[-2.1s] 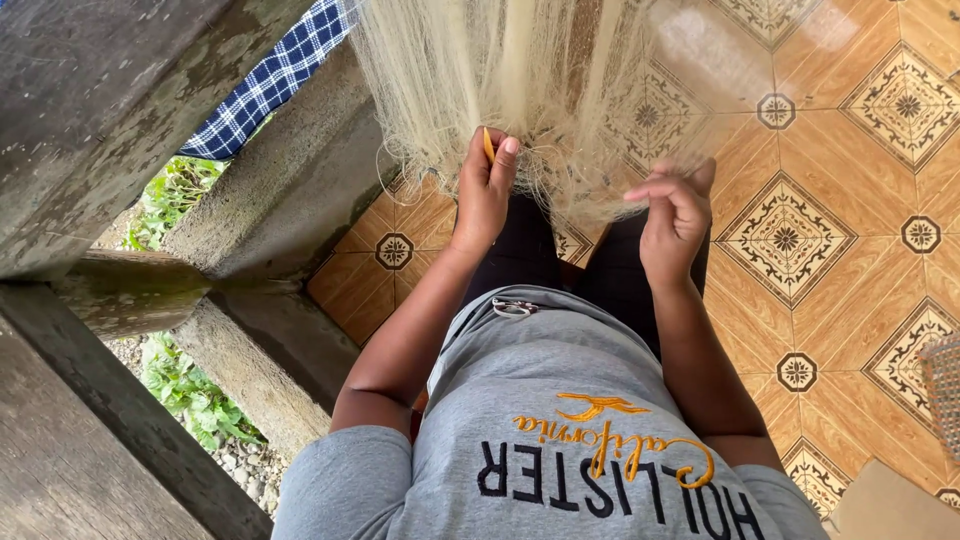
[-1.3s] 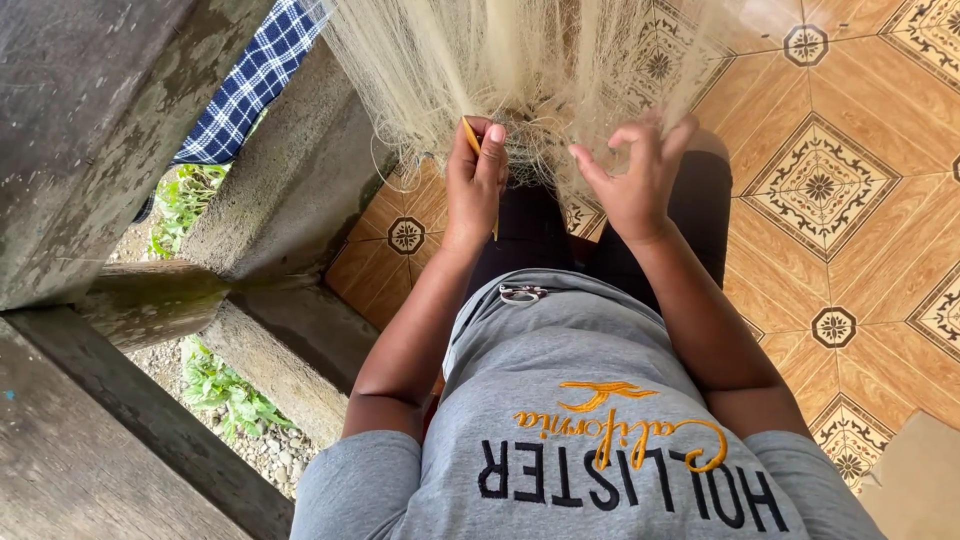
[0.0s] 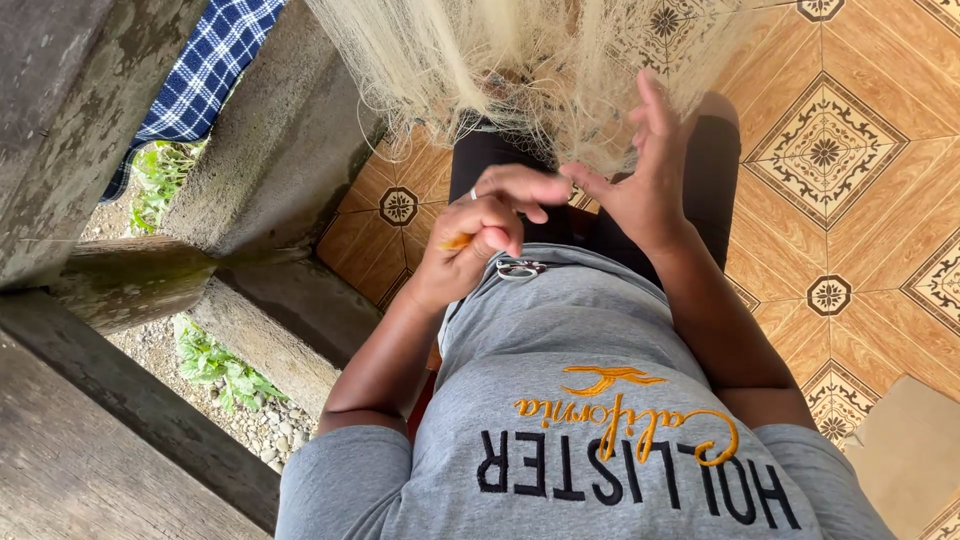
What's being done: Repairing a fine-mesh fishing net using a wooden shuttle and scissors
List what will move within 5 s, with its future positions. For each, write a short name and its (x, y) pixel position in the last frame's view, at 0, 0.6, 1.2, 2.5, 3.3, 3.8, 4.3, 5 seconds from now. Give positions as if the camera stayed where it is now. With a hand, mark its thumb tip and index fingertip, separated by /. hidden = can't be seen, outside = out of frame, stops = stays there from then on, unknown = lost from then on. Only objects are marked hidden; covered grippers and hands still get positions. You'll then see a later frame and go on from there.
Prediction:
wooden netting shuttle: (461, 243) (495, 197) (497, 193) (489, 189) (502, 186) (518, 150) stops
fine-mesh fishing net: (533, 72) (533, 86) (537, 85) (531, 88) (537, 91) (534, 90) (542, 89) (547, 82)
left hand: (504, 233)/(514, 257) (532, 176)/(549, 168) (551, 162)/(550, 132) (541, 161)/(537, 151) (550, 159)/(554, 141) (558, 137)/(556, 104) (568, 142)/(557, 153) (562, 133)/(575, 98)
right hand: (561, 164)/(650, 81) (559, 166)/(643, 85) (560, 181)/(618, 106) (589, 156)/(590, 136) (557, 163)/(630, 79) (565, 188)/(641, 74) (599, 188)/(675, 67) (620, 203)/(694, 63)

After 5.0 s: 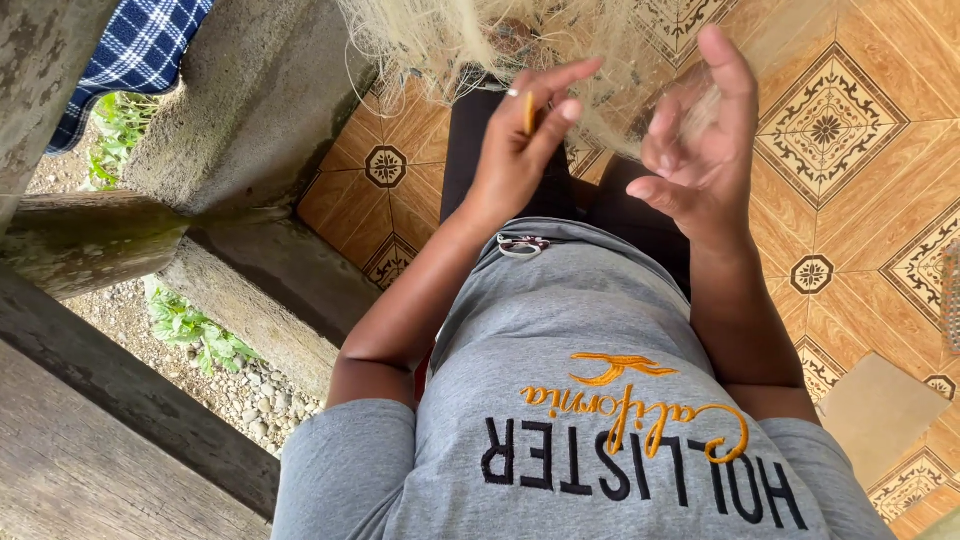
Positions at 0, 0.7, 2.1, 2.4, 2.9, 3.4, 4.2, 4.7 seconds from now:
wooden netting shuttle: (530, 120) (518, 144) (510, 168) (514, 168) (483, 176) (531, 200) (541, 200) (587, 262)
fine-mesh fishing net: (562, 48) (574, 28) (534, 36) (533, 28) (553, 30) (544, 35) (550, 44) (552, 40)
left hand: (576, 106)/(592, 68) (570, 133)/(566, 129) (544, 145)/(547, 148) (551, 148)/(553, 151) (485, 134)/(499, 120) (581, 161)/(620, 110) (576, 170)/(617, 112) (609, 268)/(621, 254)
right hand: (633, 186)/(725, 34) (609, 153)/(712, 32) (570, 147)/(628, 59) (563, 137)/(637, 45) (568, 141)/(676, 39) (562, 133)/(663, 49) (575, 130)/(677, 47) (573, 130)/(689, 29)

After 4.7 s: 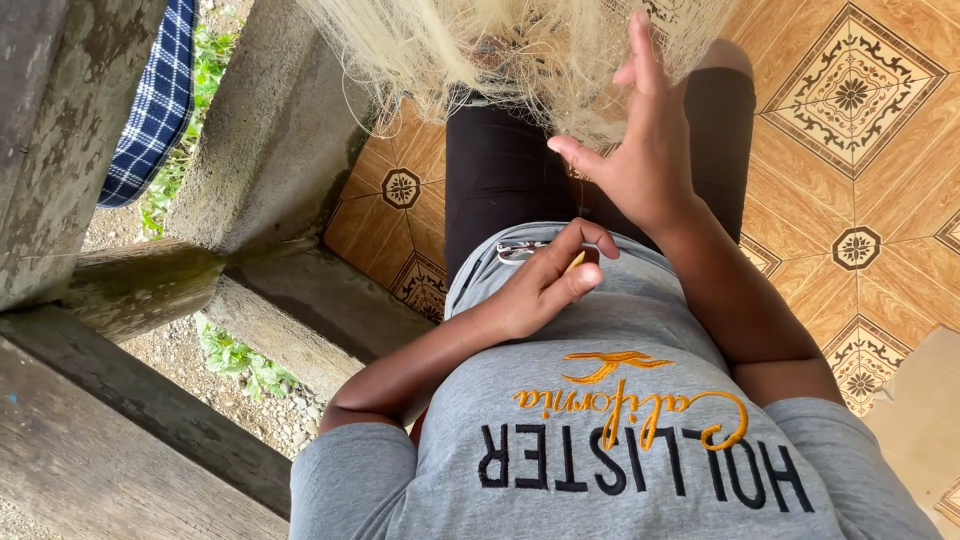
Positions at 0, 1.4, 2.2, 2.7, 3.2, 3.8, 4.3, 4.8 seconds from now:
wooden netting shuttle: (576, 264) (518, 132) (522, 163) (523, 153) (515, 147) (512, 127) (522, 131) (527, 134)
left hand: (595, 267)/(611, 252) (549, 128)/(558, 87) (548, 114)/(572, 81) (545, 102)/(568, 90) (559, 121)/(569, 112) (565, 114)/(566, 102) (575, 117)/(576, 105) (582, 120)/(583, 105)
right hand: (553, 138)/(642, 29) (543, 120)/(617, 41) (548, 123)/(615, 50) (554, 114)/(614, 47) (549, 121)/(621, 41) (596, 124)/(609, 110) (590, 110)/(597, 88) (597, 104)/(602, 96)

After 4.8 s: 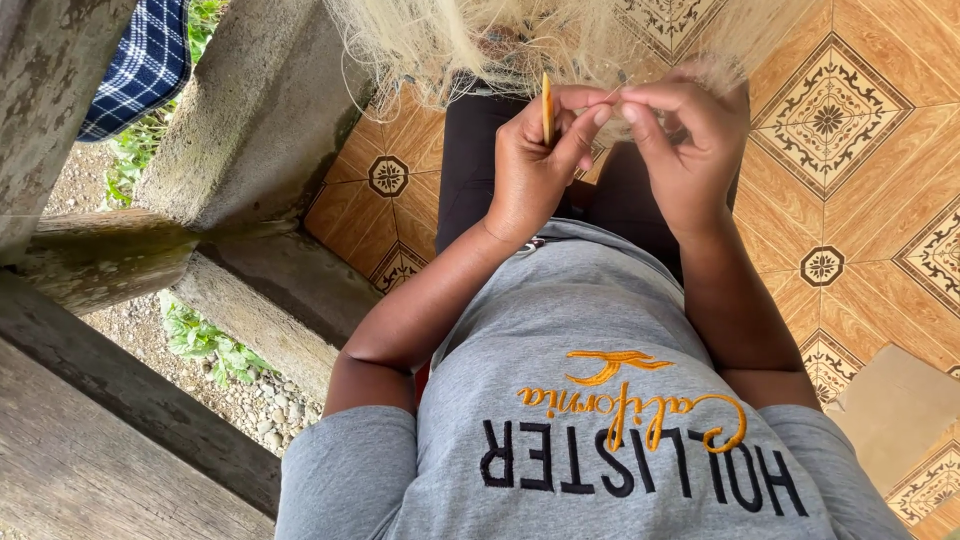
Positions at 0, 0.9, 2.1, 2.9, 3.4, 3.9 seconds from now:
wooden netting shuttle: (547, 127) (558, 131) (576, 145) (543, 142) (552, 149) (554, 149)
fine-mesh fishing net: (547, 48) (544, 53) (543, 44) (516, 44) stops
left hand: (605, 118)/(607, 103) (613, 126)/(616, 119) (629, 145)/(632, 142) (592, 149)/(593, 145) (599, 150)/(597, 157) (596, 151)/(594, 155)
right hand: (619, 103)/(627, 95) (639, 105)/(633, 99) (631, 108)/(627, 105) (603, 136)/(600, 125) (611, 127)/(600, 125) (605, 125)/(596, 129)

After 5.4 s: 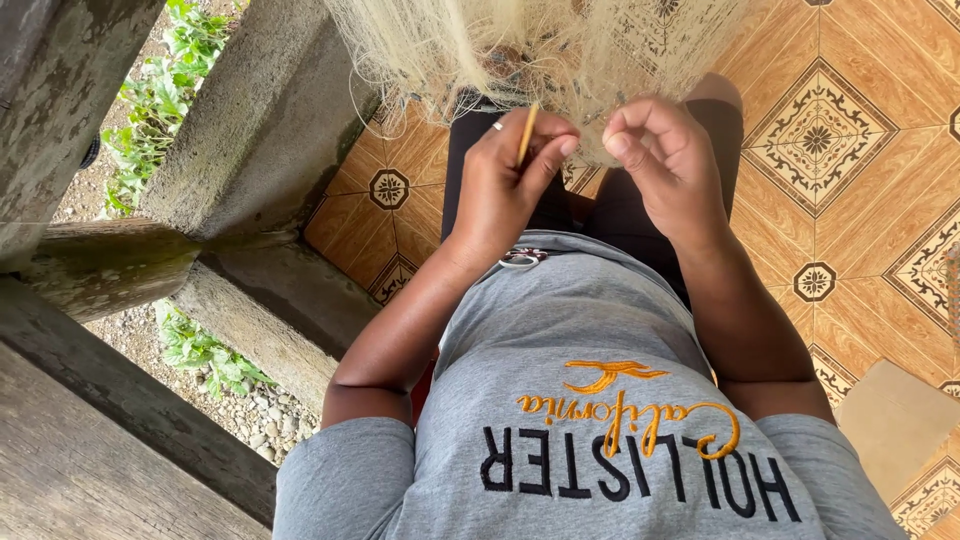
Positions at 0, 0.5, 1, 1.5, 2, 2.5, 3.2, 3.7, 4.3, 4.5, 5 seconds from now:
wooden netting shuttle: (525, 144) (537, 127) (515, 138) (554, 161) (556, 160) (560, 163) (570, 157) (594, 153) (633, 181) (674, 251) (696, 312)
left hand: (573, 144)/(567, 141) (595, 130)/(585, 134) (582, 138)/(560, 87) (602, 159)/(597, 144) (601, 154)/(595, 142) (564, 169)/(579, 138) (577, 154)/(593, 133) (602, 155)/(608, 141) (648, 193)/(665, 214) (710, 306)/(702, 320) (686, 384)/(709, 387)
right hand: (611, 141)/(611, 136) (626, 128)/(626, 128) (626, 133)/(622, 129) (620, 138)/(615, 133) (627, 136)/(623, 129) (631, 126)/(629, 127) (628, 137)/(624, 139) (621, 146)/(616, 144) (595, 189)/(623, 136) (621, 132)/(620, 133) (638, 127)/(630, 136)

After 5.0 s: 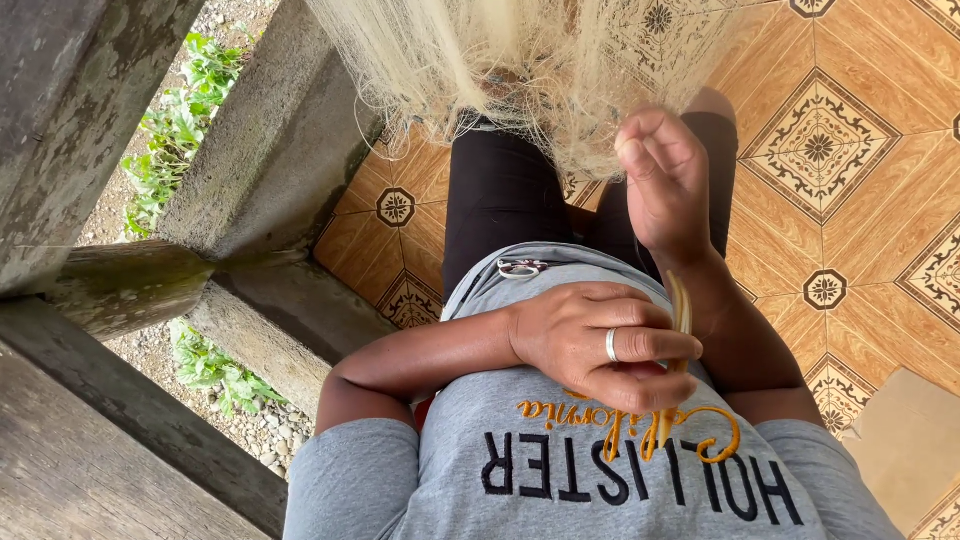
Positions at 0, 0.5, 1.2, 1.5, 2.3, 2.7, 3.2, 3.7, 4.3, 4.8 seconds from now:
wooden netting shuttle: (681, 320) (659, 352) (545, 209) (542, 204) (551, 204) (559, 221) (652, 276) (584, 245) (521, 211) (565, 269)
left hand: (673, 390)/(696, 393) (653, 359)/(660, 339) (549, 203)/(579, 179) (556, 196)/(577, 175) (571, 197)/(566, 183) (600, 214)/(611, 187) (691, 320)/(684, 343) (597, 289)/(615, 271) (553, 217)/(531, 173) (591, 259)/(608, 245)
right hand: (623, 140)/(616, 149) (646, 141)/(641, 132) (631, 167)/(622, 170) (620, 172)/(615, 175) (607, 181)/(607, 183) (603, 172)/(599, 173) (600, 161)/(598, 161) (621, 131)/(617, 124) (600, 154)/(597, 154) (595, 168)/(594, 169)

